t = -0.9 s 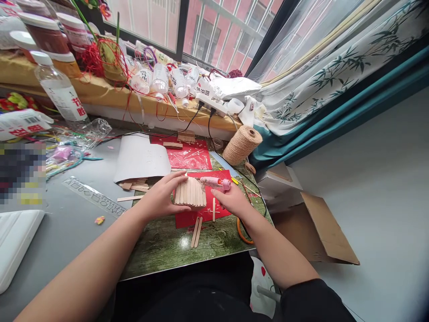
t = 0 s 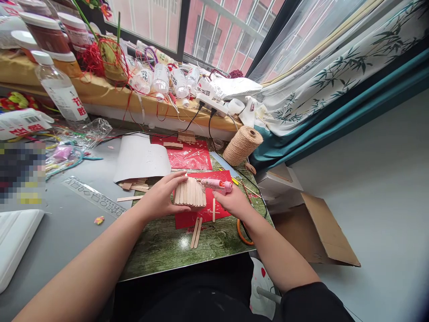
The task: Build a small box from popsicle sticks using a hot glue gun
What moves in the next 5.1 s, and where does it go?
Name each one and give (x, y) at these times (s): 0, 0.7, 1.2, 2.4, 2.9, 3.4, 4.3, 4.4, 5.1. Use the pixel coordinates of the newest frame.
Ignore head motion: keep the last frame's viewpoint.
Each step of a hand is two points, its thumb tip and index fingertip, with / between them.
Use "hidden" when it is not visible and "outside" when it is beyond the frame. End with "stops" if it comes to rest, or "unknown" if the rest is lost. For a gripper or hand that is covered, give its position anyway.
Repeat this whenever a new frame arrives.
pink hot glue gun: (219, 184) (218, 185) (219, 189) (222, 202) (222, 203) (222, 204) (223, 205) (223, 205) (222, 197)
right hand: (212, 195)/(210, 193) (213, 196)/(207, 189) (216, 201)/(209, 195) (224, 215)/(210, 206) unknown

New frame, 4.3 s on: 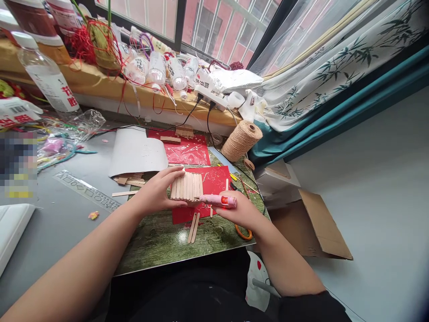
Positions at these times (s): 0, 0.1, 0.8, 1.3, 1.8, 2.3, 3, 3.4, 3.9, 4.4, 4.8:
pink hot glue gun: (221, 200) (220, 201) (219, 192) (218, 185) (226, 189) (235, 192) stops
wooden popsicle stick: (196, 227) (196, 227) (196, 227) (196, 227) (196, 227) (196, 227) (198, 227) (214, 209) (200, 188) stops
right hand: (217, 209)/(226, 210) (217, 210)/(225, 211) (216, 201)/(206, 198) (212, 194)/(204, 187) unknown

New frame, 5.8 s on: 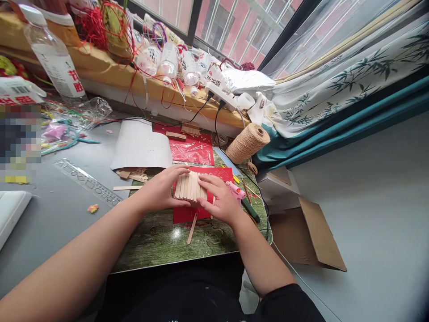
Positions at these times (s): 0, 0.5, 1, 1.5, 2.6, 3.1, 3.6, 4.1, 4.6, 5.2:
popsicle stick box: (190, 188) (189, 188) (189, 187) (188, 188) (190, 187) (186, 180) stops
long translucent glue stick: hidden hidden hidden hidden hidden hidden (235, 163) (299, 212) (293, 222) (313, 243)
left hand: (188, 204)/(191, 173) (189, 204)/(191, 172) (189, 203)/(191, 171) (189, 204)/(192, 174) (189, 205)/(192, 174) (188, 193)/(190, 167) (198, 201)/(202, 198) unknown
right hand: (198, 199)/(195, 182) (198, 197)/(195, 182) (197, 196)/(193, 181) (198, 195)/(194, 183) (199, 199)/(195, 187) (256, 175)/(251, 173) (244, 173)/(246, 170) (271, 208)/(267, 205) (273, 212)/(266, 208) (288, 221)/(280, 216)

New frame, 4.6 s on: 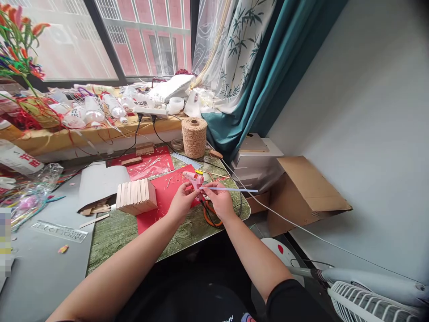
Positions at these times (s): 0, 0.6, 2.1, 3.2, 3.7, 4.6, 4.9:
pink hot glue gun: (194, 182) (189, 188) (185, 195) (186, 204) (191, 200) (189, 197) (190, 196)
long translucent glue stick: (231, 190) (238, 200) (222, 188) (222, 207) (232, 204) (220, 194) (221, 189)
left hand: (203, 189)/(198, 184) (195, 199)/(190, 191) (193, 203)/(190, 201) (180, 195)/(188, 207) (187, 199)/(195, 203) stops
right hand: (206, 189)/(206, 188) (213, 191)/(208, 189) (198, 188)/(202, 187) (192, 201)/(191, 196) (197, 199)/(194, 196) (198, 193)/(201, 195) (197, 192)/(201, 194)

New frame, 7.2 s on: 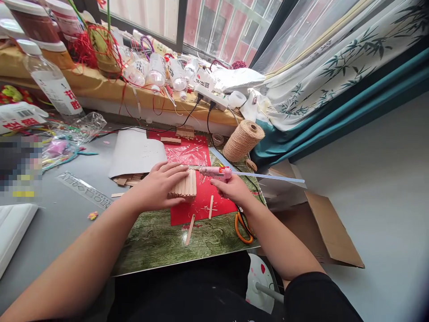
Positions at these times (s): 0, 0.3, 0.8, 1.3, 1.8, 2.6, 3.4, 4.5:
pink hot glue gun: (217, 173) (215, 173) (212, 173) (213, 173) (213, 174) (214, 176) (213, 176) (216, 187)
long translucent glue stick: (268, 176) (266, 174) (264, 174) (265, 178) (264, 178) (266, 180) (266, 181) (269, 185)
left hand: (185, 200)/(191, 175) (186, 201)/(194, 174) (178, 199)/(180, 168) stops
right hand: (210, 180)/(208, 176) (209, 180)/(205, 174) (206, 180)/(207, 180) (206, 181)/(204, 175) (207, 183)/(205, 176) (208, 186)/(209, 185) (208, 186)/(208, 185) (212, 196)/(208, 194)

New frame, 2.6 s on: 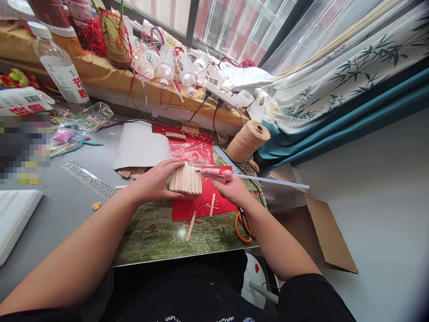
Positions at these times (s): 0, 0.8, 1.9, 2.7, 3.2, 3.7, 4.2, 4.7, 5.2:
pink hot glue gun: (218, 174) (217, 174) (220, 185) (220, 190) stops
long translucent glue stick: (271, 181) (270, 182) (273, 186) (279, 191) (277, 190) (278, 195) stops
right hand: (212, 183)/(212, 183) (212, 184)/(212, 183) (215, 194)/(211, 191) (218, 200)/(205, 190) (218, 200)/(219, 203) (215, 201)/(207, 194) (214, 201)/(207, 195) (213, 201)/(207, 197) (215, 197)/(208, 196)

